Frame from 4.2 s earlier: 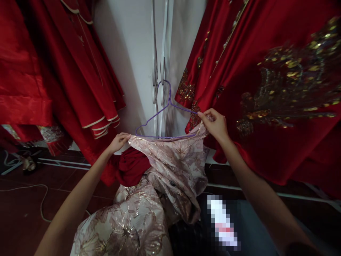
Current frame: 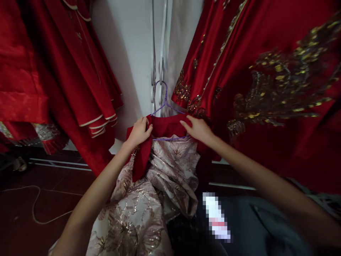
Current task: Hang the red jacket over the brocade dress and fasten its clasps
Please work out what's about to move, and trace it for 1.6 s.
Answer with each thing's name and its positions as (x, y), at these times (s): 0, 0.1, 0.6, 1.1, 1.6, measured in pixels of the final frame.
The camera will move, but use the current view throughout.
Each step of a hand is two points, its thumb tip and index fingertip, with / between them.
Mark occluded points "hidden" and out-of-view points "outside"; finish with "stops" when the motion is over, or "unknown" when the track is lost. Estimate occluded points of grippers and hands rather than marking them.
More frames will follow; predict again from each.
left hand: (151, 125)/(149, 126) (151, 125)/(149, 125) (147, 134)/(143, 129) (160, 145)/(160, 142) (161, 145)/(159, 142)
right hand: (181, 123)/(184, 120) (171, 127)/(174, 127) (180, 133)/(182, 129) (167, 146)/(167, 139) (168, 143)/(166, 139)

